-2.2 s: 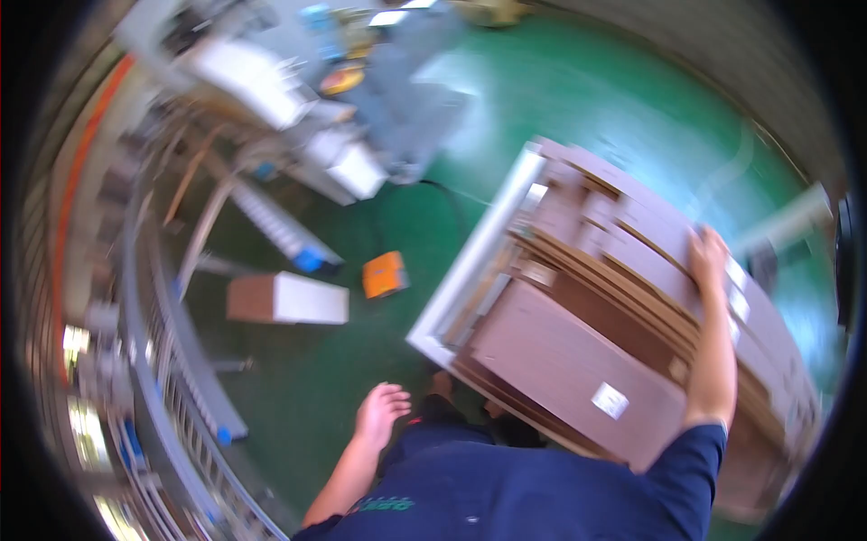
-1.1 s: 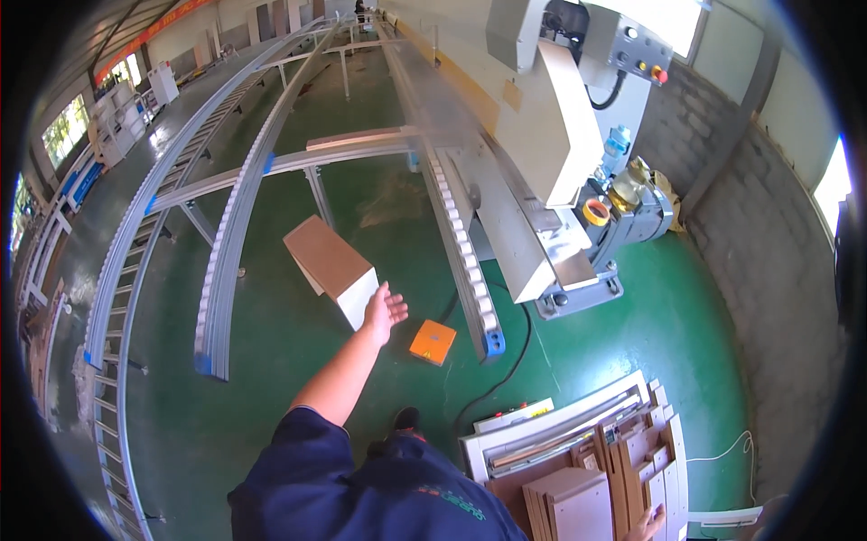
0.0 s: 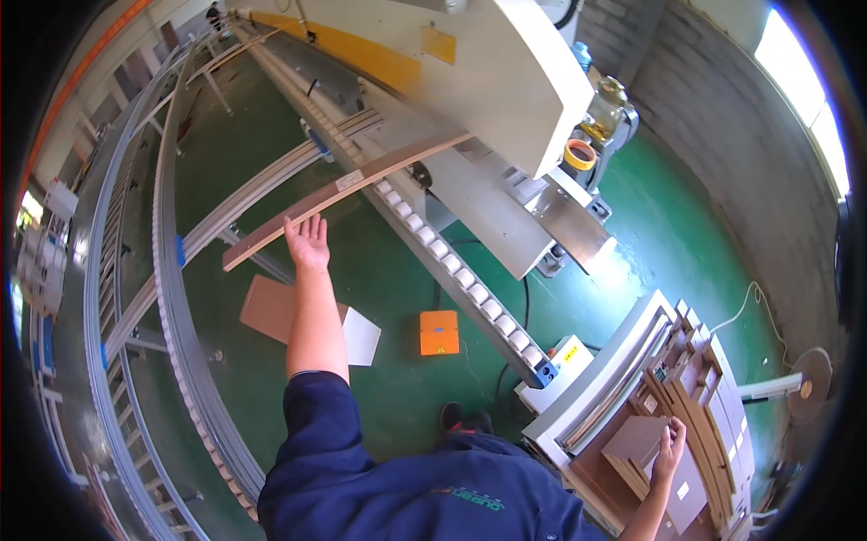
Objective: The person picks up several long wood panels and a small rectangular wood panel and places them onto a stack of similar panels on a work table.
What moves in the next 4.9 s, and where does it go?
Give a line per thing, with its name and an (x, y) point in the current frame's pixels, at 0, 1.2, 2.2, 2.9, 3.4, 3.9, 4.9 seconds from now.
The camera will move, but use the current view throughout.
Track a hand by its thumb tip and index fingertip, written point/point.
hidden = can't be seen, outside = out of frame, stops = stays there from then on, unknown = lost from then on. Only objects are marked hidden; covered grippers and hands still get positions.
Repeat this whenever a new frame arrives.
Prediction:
long narrow brown wood panel with white label and green sticker: (347, 184) (714, 439) (725, 405) (724, 399) (720, 403) (726, 394) (726, 394)
left hand: (285, 218)/(299, 214) (633, 398)/(635, 386) (529, 470)/(531, 475) (550, 459)/(549, 466) (550, 463)/(549, 470) (552, 464)/(553, 470) (420, 390)/(431, 391)
right hand: (666, 431)/(672, 419) (697, 445)/(712, 424) (741, 440)/(744, 427) (743, 433)/(746, 419) (743, 435)/(746, 422) (744, 428)/(748, 411) (736, 409)/(742, 390)

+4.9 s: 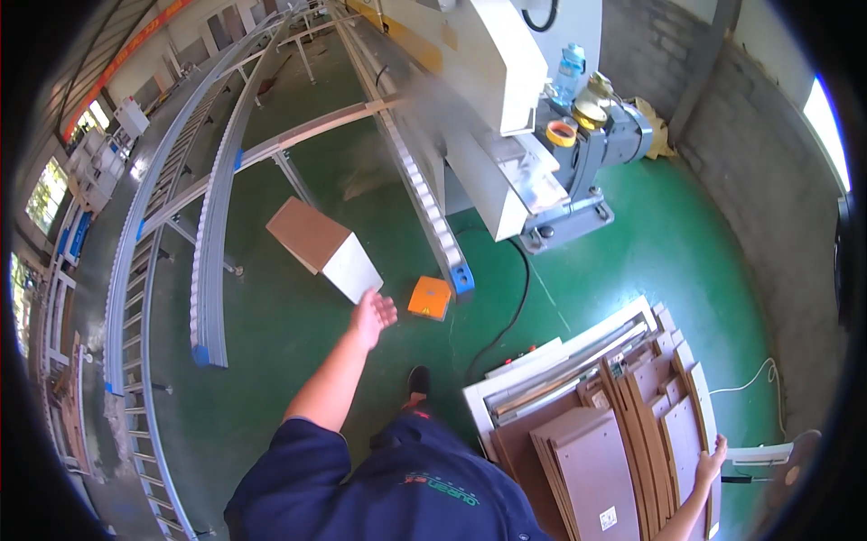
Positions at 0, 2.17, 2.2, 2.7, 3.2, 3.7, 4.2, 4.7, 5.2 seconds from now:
long narrow brown wood panel with white label: (355, 116) (654, 466) (661, 470) (697, 480) stops
left hand: (370, 287)/(382, 297) (627, 419)/(631, 421) (639, 430)/(641, 431) (515, 408)/(516, 407) (492, 410)/(493, 410) (408, 328)/(414, 335) (363, 240)/(370, 246) (343, 183)/(350, 191) (334, 142)/(343, 157)
right hand: (706, 458)/(718, 436) (651, 499)/(672, 477) (657, 505)/(675, 484) (691, 514)/(708, 499) (690, 494)/(701, 483) (671, 457)/(681, 444) (553, 408)/(561, 394) (529, 383)/(536, 370) (516, 394)/(524, 382)

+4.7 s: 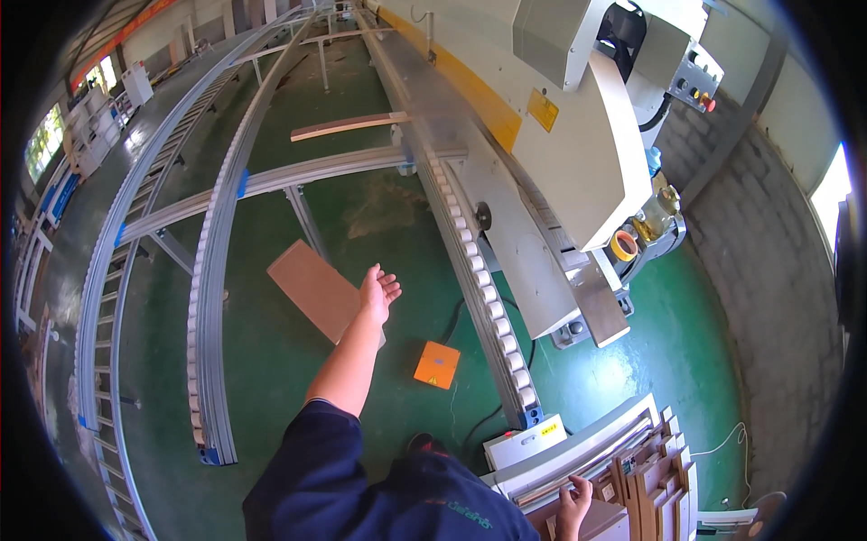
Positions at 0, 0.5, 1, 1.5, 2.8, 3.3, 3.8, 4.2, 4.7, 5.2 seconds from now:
long narrow brown wood panel with white label: (377, 120) (377, 120) (427, 177) (473, 285) outside outside stops
left hand: (377, 264)/(384, 273) (369, 207)/(372, 220) (357, 177)/(368, 182) (356, 276)/(363, 274) (511, 498)/(514, 499) (474, 506)/(478, 510) (435, 514)/(441, 519) (425, 514)/(429, 519) (415, 509)/(418, 512) (402, 425)/(404, 428)
right hand: (562, 492)/(569, 481) (548, 499)/(556, 490) (544, 501)/(552, 494) (546, 480)/(554, 469) outside outside (675, 536)/(686, 529) (682, 528)/(692, 523) (679, 527)/(691, 522) outside/(660, 538)

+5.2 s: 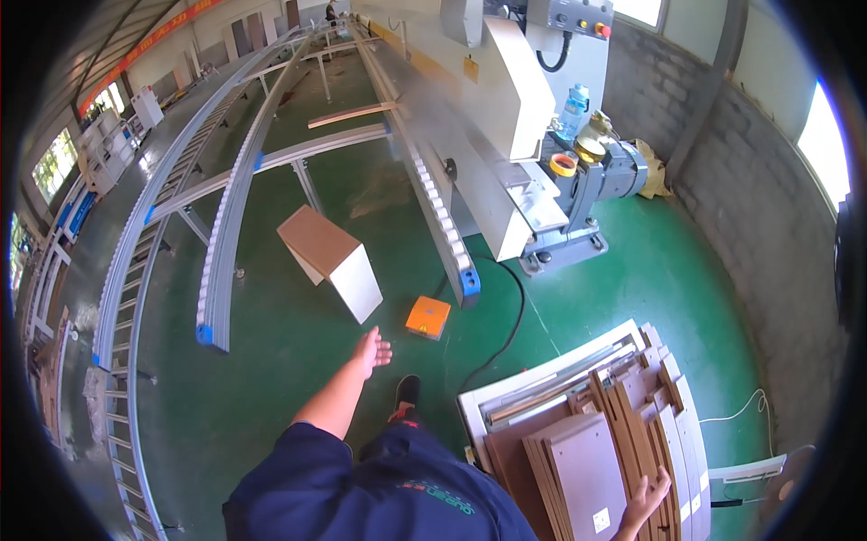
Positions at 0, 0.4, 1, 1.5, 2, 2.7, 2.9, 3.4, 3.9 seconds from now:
long narrow brown wood panel with white label: (368, 110) (368, 110) (412, 143) (419, 165) (461, 206) (675, 491) (698, 482) (696, 471) (697, 473)
left hand: (376, 327)/(381, 338) (371, 197)/(380, 212) (353, 152)/(363, 157) (327, 184)/(339, 186) (325, 207)/(340, 216) (632, 427)/(633, 430) (580, 425)/(579, 433) (409, 419)/(411, 429) (432, 417)/(432, 424)
right hand: (646, 479)/(660, 467) (482, 436)/(488, 424) (456, 389)/(463, 387) (457, 330)/(463, 326) (493, 367)/(504, 350) (657, 509)/(680, 494) (687, 506)/(708, 492) (698, 498)/(703, 487) (703, 495)/(706, 486)

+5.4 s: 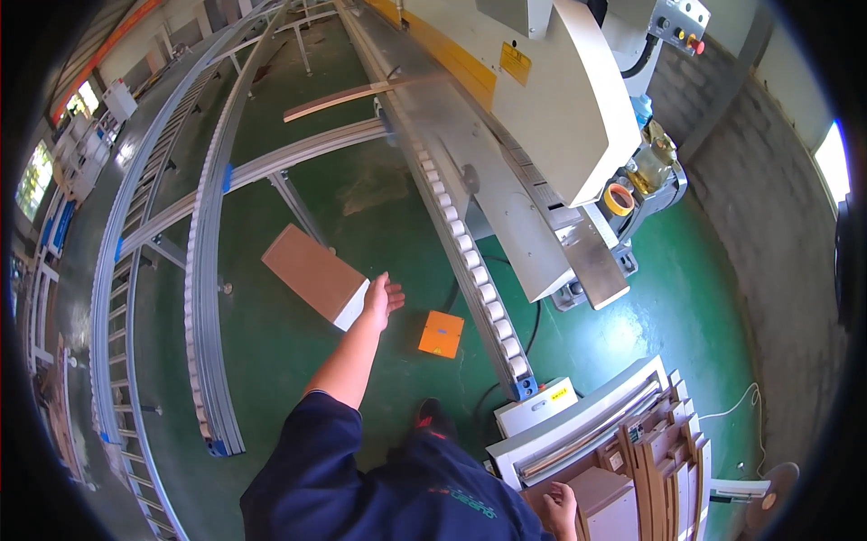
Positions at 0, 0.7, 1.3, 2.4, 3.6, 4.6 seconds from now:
long narrow brown wood panel with white label and green sticker: (366, 91) (366, 91) (411, 180) (630, 512) (692, 519) (687, 507)
left hand: (385, 273)/(390, 280) (352, 158)/(351, 174) (357, 184)/(367, 186) (599, 501)/(601, 491) (479, 508)/(484, 512) (470, 510)/(476, 512)
right hand: (545, 495)/(553, 484) (508, 529)/(513, 524) (519, 505)/(524, 499) outside/(658, 530) (682, 517)/(709, 498) (687, 512)/(709, 485)

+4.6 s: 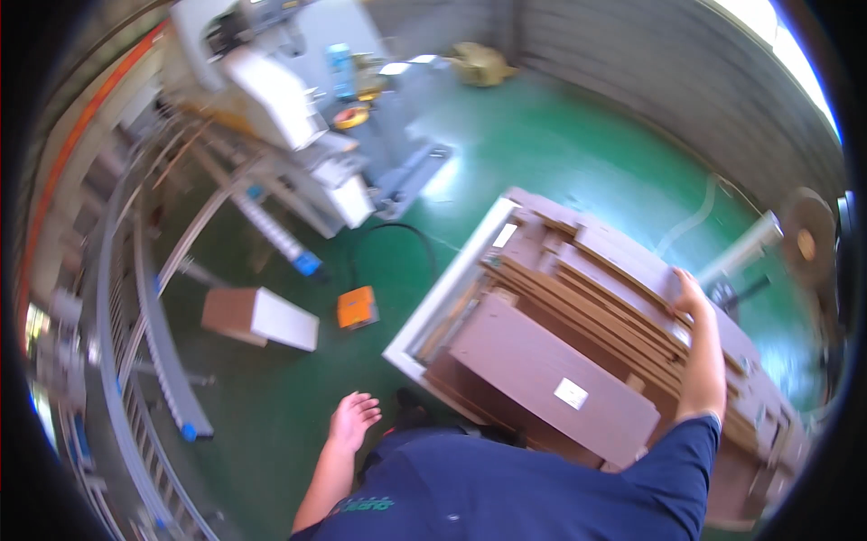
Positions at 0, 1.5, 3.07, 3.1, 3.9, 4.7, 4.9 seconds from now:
long narrow brown wood panel with white label: (179, 156) (179, 156) (179, 156) (179, 156) (227, 193) (247, 237) (297, 252)
left hand: (354, 393)/(367, 397) (320, 366)/(324, 371) (232, 247)/(243, 252) (226, 242)/(238, 248) (201, 216)/(209, 216) (189, 267)/(198, 263) (214, 262)/(227, 256)
right hand: (671, 311)/(675, 267) (384, 343)/(383, 328) (388, 344)/(392, 334) (390, 347)/(393, 336) (387, 372)/(396, 363) (351, 319)/(355, 303) (320, 290)/(309, 258)

